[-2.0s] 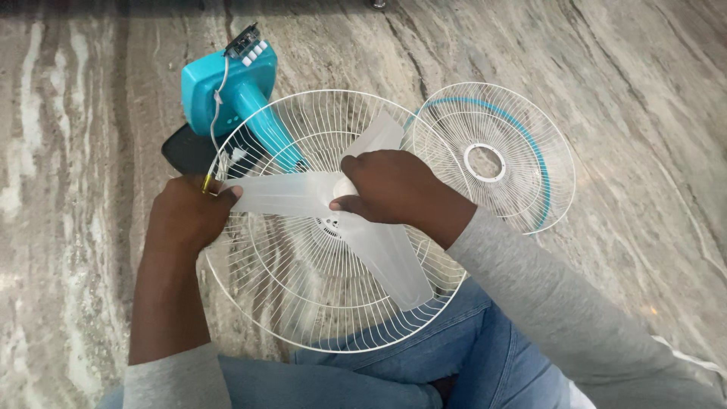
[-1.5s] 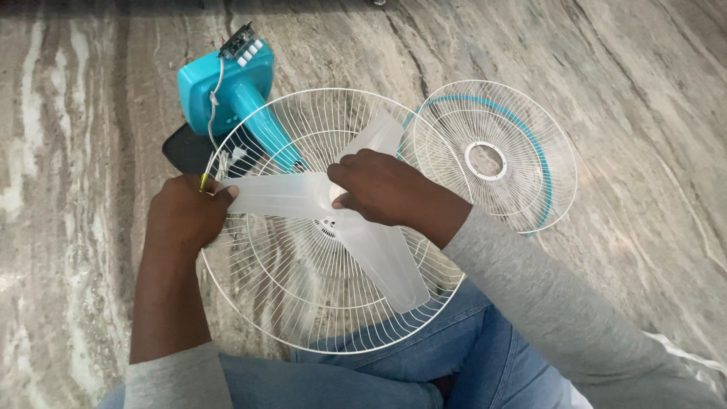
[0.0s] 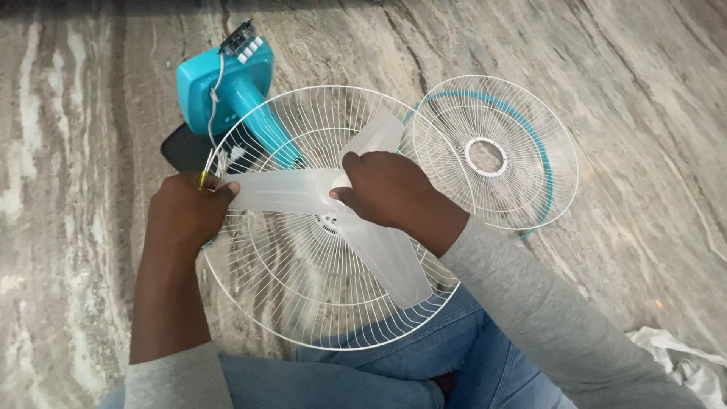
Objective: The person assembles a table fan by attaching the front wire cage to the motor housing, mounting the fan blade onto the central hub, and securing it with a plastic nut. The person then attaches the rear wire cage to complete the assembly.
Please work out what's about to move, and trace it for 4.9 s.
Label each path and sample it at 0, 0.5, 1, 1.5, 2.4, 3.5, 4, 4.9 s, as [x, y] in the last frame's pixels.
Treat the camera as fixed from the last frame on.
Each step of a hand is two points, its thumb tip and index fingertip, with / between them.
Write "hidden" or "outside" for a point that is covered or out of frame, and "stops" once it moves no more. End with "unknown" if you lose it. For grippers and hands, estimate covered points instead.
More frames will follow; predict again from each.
left hand: [235, 188]/[219, 193] [233, 188]/[215, 190] [236, 187]/[217, 189] [231, 185]/[213, 187] [233, 186]/[217, 187] [231, 183]/[215, 183] stops

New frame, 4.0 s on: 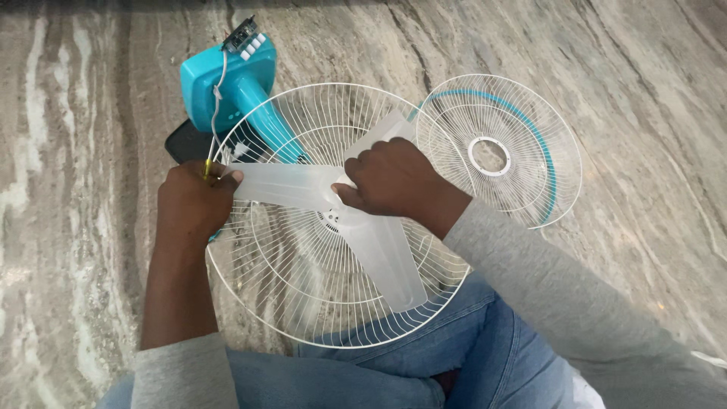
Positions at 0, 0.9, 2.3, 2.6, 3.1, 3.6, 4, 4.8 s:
turquoise table fan with white cage: [308, 169] [308, 169] [309, 170] [309, 170] [308, 171] [308, 169] [311, 172] [326, 167]
translucent three-wing fan blade: [341, 200] [343, 202] [340, 200] [339, 201] [339, 203] [342, 204] [347, 205] [395, 156]
white plastic blade nut: [346, 183] [348, 186] [345, 180] [345, 182] [345, 191] [350, 188] [398, 143] [398, 143]
yellow screwdriver: [209, 165] [208, 163] [191, 176] [212, 181] [213, 170] [217, 158] [198, 188] [207, 161]
left hand: [239, 176]/[222, 176] [236, 175]/[220, 173] [224, 179]/[200, 194] [239, 185]/[224, 206] [238, 178]/[223, 183] [243, 157]/[224, 166] [230, 193]/[196, 207] [233, 150]/[239, 166]
right hand: [340, 191]/[369, 184] [337, 197]/[371, 186] [333, 179]/[367, 191] [331, 179]/[367, 191] [334, 200]/[368, 189] [338, 199]/[365, 186] [405, 322]/[422, 295] [465, 271]/[460, 258]

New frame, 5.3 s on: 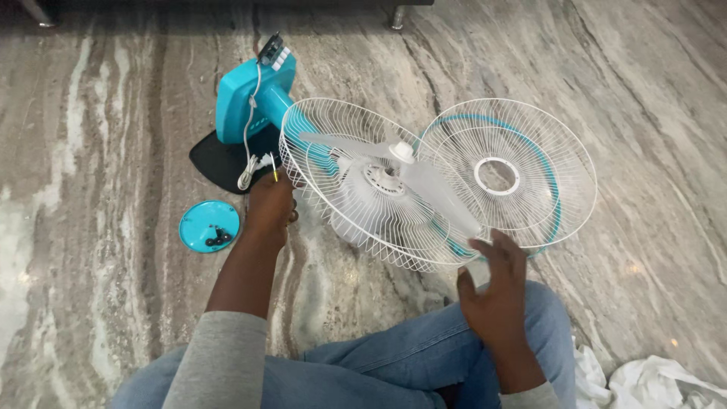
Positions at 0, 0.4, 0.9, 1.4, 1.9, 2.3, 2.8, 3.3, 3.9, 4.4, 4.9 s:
turquoise table fan with white cage: [338, 173] [343, 169] [345, 159] [353, 162] [372, 163] [356, 174] [341, 174] [352, 173] [350, 171] [353, 174] [350, 163]
translucent three-wing fan blade: [399, 159] [399, 159] [413, 133] [431, 131] [472, 137] [439, 169] hidden hidden hidden hidden hidden
white plastic blade nut: [402, 151] [402, 151] [419, 123] [440, 118] hidden hidden hidden hidden hidden hidden hidden
yellow screwdriver: [275, 174] [306, 194] [320, 171] [323, 165] [314, 169] [306, 172] [295, 171] [308, 173] [299, 173] [302, 178] [291, 170]
left hand: [289, 167]/[297, 178] [318, 195]/[319, 187] [335, 170]/[341, 172] [336, 150]/[351, 170] [354, 143]/[370, 160] [335, 154]/[344, 169] [324, 151]/[323, 164] [328, 155]/[334, 169] [326, 157]/[324, 164] [343, 162]/[325, 166] [304, 158]/[311, 170]
right hand: [459, 273]/[472, 245] [445, 266]/[466, 248] [480, 236]/[500, 221] [517, 238]/[538, 218] [607, 149]/[642, 154] [582, 138]/[576, 146] [513, 159]/[501, 161] [474, 172]/[472, 179] [379, 205]/[404, 143] [406, 192]/[402, 133] [394, 166]/[386, 111]

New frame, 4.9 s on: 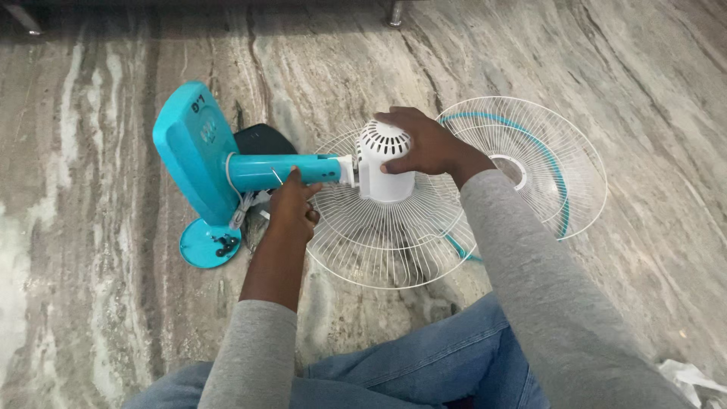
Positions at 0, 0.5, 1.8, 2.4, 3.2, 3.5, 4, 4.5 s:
turquoise table fan with white cage: [343, 170] [336, 175] [333, 190] [331, 189] [322, 184] [318, 182] [316, 183] [324, 182]
yellow screwdriver: [281, 182] [143, 170] [290, 304] stops
small white plastic knob: [265, 215] [265, 215] [265, 215] [265, 215] hidden hidden [304, 269] [343, 233]
left hand: [294, 168]/[303, 180] [132, 131]/[160, 137] [199, 224]/[131, 208] [176, 156]/[156, 157] [158, 142]/[162, 143] [160, 149]/[140, 136] [180, 156]/[146, 139] [299, 203]/[289, 169]
right hand: [387, 173]/[377, 116] [385, 205]/[399, 153] [373, 274]/[393, 219] [388, 266]/[395, 221] [275, 249]/[262, 234] [269, 249]/[264, 241] [320, 278]/[298, 259] [335, 244]/[337, 227]

